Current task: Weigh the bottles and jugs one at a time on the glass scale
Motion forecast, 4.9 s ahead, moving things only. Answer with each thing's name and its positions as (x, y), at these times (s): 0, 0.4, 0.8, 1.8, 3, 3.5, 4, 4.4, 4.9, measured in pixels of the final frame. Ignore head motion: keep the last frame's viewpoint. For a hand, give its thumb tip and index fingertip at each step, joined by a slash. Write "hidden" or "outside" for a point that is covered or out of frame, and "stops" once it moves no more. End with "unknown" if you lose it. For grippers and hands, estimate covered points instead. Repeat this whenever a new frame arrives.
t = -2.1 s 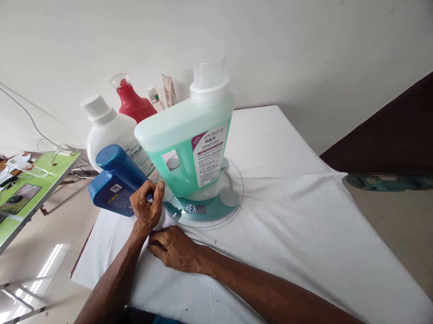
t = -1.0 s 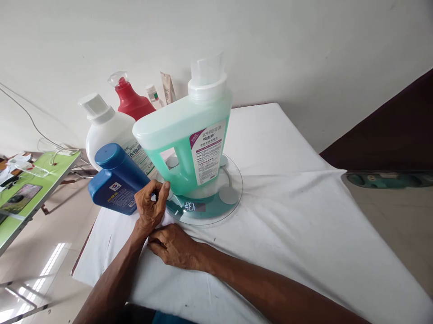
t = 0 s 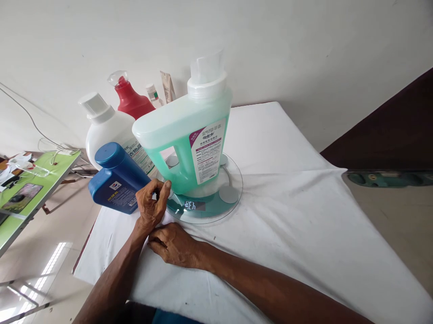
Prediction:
green detergent jug: (189, 141) (189, 141) (189, 141) (189, 141) (218, 84) (254, 75) (249, 82) stops
left hand: (170, 181)/(163, 198) (171, 182)/(165, 198) (176, 183)/(168, 199) (148, 175)/(144, 197) (209, 72)/(183, 98) (265, 54)/(241, 77) (247, 105)/(225, 98) (105, 164)/(60, 159) (122, 183)/(107, 185)

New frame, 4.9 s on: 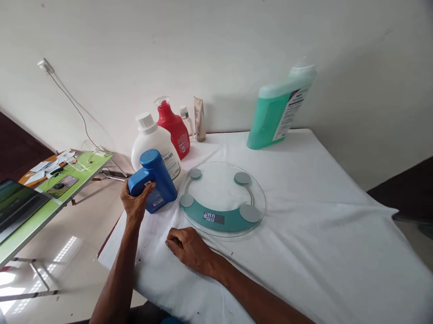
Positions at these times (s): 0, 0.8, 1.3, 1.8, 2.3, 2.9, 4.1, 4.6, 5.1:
blue plastic bottle: (155, 183) (204, 163) (218, 160) stops
left hand: (154, 183)/(141, 182) (201, 162)/(184, 157) (219, 162)/(202, 161) (163, 167)/(169, 170) (161, 170)/(170, 174) (167, 170)/(174, 176) (177, 172)/(179, 182) (180, 173)/(182, 184) (187, 177)/(187, 189)

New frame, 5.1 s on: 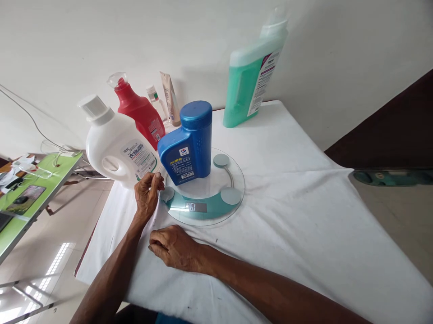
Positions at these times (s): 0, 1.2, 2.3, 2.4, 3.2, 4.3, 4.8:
blue plastic bottle: (187, 146) (187, 146) (187, 146) (187, 146) (187, 146) (199, 83) (216, 87)
left hand: (159, 172)/(162, 185) (163, 174)/(165, 186) (163, 174)/(165, 186) (163, 174)/(165, 186) (148, 170)/(154, 181) (198, 101)/(180, 96) (218, 88)/(202, 89)
right hand: (152, 247)/(158, 252) (151, 246)/(157, 252) (151, 246)/(157, 253) (151, 246)/(156, 252) (153, 248)/(161, 252) (149, 255)/(149, 253) unknown

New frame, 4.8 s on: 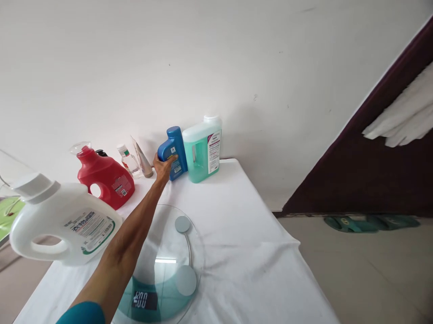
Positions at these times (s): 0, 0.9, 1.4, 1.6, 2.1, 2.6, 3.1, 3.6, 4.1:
blue plastic bottle: (174, 154) (164, 162) stops
white detergent jug: (66, 223) (66, 223) (68, 221) (58, 224) (89, 221) (120, 217) (118, 212) stops
left hand: (177, 154)/(166, 153) (66, 232)/(16, 231) (48, 222)/(32, 224) (35, 226)/(11, 228) (54, 230)/(43, 221) (93, 228)/(88, 215) (50, 257)/(80, 238) (78, 254)/(104, 245) (78, 252)/(104, 249)

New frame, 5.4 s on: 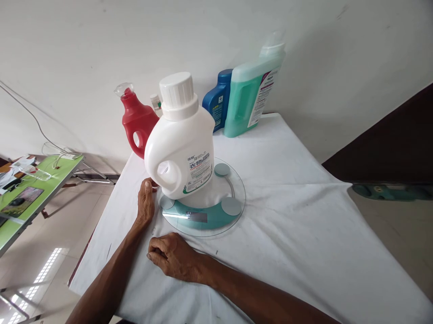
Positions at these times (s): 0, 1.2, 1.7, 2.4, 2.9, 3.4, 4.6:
white detergent jug: (181, 143) (226, 114) (269, 101) stops
red detergent jug: (139, 124) (139, 124) (139, 124) (139, 124) (143, 129) (139, 127) (196, 159)
left hand: (145, 181)/(158, 184) (220, 105)/(201, 125) (274, 88)/(257, 99) (141, 124)/(123, 124) (142, 127)/(136, 141) (128, 132)/(117, 154) (148, 165)/(155, 171)

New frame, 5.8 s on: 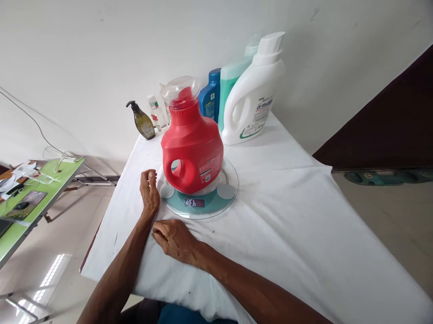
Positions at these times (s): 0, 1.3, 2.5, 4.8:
red detergent jug: (191, 148) (191, 148) (180, 124) (207, 116)
left hand: (149, 173)/(156, 174) (150, 174)/(157, 175) (169, 129)/(155, 154) (177, 109)/(171, 104)
right hand: (155, 234)/(158, 240) (165, 222)/(166, 230) (233, 169)/(234, 163) (234, 170)/(237, 165)

